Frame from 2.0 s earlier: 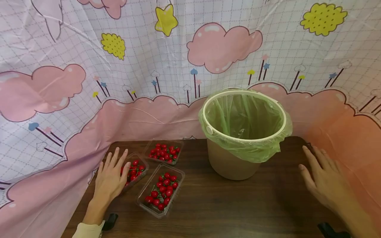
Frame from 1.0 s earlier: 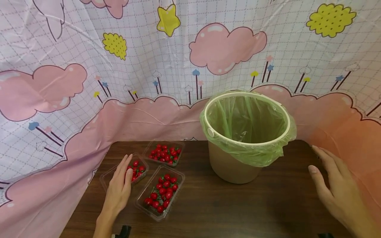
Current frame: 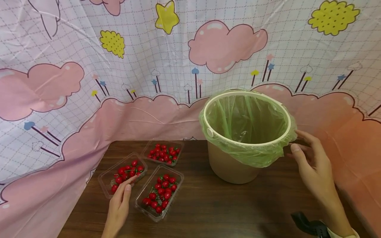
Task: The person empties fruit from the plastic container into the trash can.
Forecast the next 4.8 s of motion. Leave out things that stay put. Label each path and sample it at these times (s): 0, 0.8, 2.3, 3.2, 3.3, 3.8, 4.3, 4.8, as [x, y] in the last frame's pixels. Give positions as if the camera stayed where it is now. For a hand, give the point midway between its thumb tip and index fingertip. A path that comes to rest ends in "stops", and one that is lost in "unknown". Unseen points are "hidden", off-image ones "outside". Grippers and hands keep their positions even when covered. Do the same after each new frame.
clear plastic container: [160, 192] [160, 192] [161, 193] [163, 193] [162, 190] [162, 181] [160, 168] [163, 154]
bunch of red cherry tomatoes: [161, 194] [161, 194] [162, 194] [163, 195] [162, 192] [162, 183] [160, 169] [162, 156]
left hand: [137, 179] [145, 188] [145, 197] [146, 195] [145, 193] [143, 183] [140, 168] [140, 155]
right hand: [295, 139] [286, 130] stops

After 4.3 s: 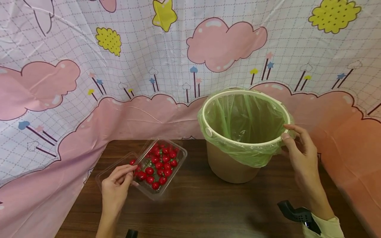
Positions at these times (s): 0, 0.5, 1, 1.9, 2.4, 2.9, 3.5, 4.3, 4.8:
clear plastic container: [158, 168] [160, 154] [165, 147] [174, 131] [184, 118] [200, 102] [216, 97] [223, 96] [224, 100]
bunch of red cherry tomatoes: [158, 169] [160, 156] [165, 149] [174, 135] [181, 122] [197, 108] [212, 102] [219, 101] [220, 104]
left hand: [137, 168] [138, 155] [141, 145] [149, 131] [155, 115] [171, 103] [188, 97] [199, 98] [202, 101]

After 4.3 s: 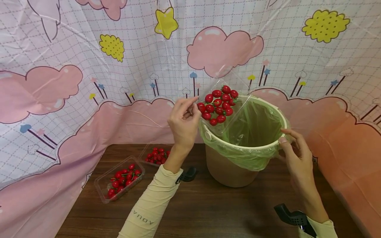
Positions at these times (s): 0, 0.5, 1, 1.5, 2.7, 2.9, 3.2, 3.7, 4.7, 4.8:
clear plastic container: [222, 100] [223, 103] [225, 105] [228, 107] [232, 114] [232, 114] [232, 111] [218, 110] [187, 134] [182, 138]
bunch of red cherry tomatoes: [218, 105] [219, 108] [221, 110] [223, 113] [224, 127] [223, 132] hidden hidden hidden hidden
left hand: [199, 102] [202, 104] [205, 106] [208, 107] [220, 114] [223, 115] [220, 113] [194, 107] [160, 138] [157, 142]

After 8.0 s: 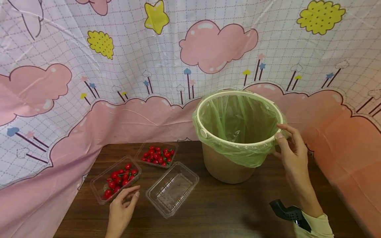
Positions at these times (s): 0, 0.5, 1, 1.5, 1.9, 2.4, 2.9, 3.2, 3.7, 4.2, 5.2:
clear plastic container: [116, 179] [116, 179] [116, 179] [116, 179] [116, 179] [115, 179] [113, 180] [109, 181] [112, 176] [119, 168] [137, 151]
bunch of red cherry tomatoes: [120, 180] [120, 180] [120, 180] [120, 180] [119, 180] [119, 180] [117, 181] [113, 181] [115, 178] [121, 171] [138, 154]
left hand: [143, 188] [119, 187] [104, 191] [104, 193] [108, 194] [107, 194] [102, 194] [97, 196] [97, 192] [102, 184] [119, 163]

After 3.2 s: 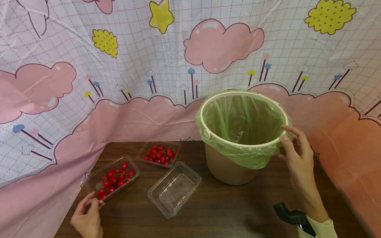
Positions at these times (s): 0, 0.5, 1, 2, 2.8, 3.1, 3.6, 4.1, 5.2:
clear plastic container: [112, 179] [114, 174] [121, 167] [140, 150] [154, 138] [157, 129] [158, 113] [174, 102] [202, 98]
bunch of red cherry tomatoes: [115, 180] [116, 177] [124, 170] [143, 153] [155, 140] [157, 132] [159, 115] [173, 105] [199, 103]
left hand: [99, 194] [99, 190] [104, 182] [122, 162] [133, 147] [134, 139] [135, 121] [149, 109] [177, 100]

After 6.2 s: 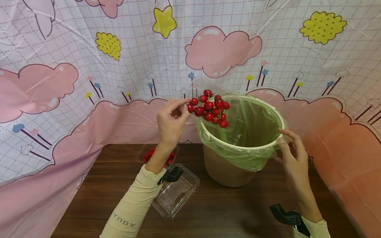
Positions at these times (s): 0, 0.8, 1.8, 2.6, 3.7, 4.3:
clear plastic container: [211, 104] [218, 111] [221, 113] [223, 114] [204, 107] [179, 111]
bunch of red cherry tomatoes: [210, 108] [216, 114] [223, 127] [223, 126] hidden hidden
left hand: [191, 104] [198, 109] [202, 110] [206, 113] [180, 112] [154, 121]

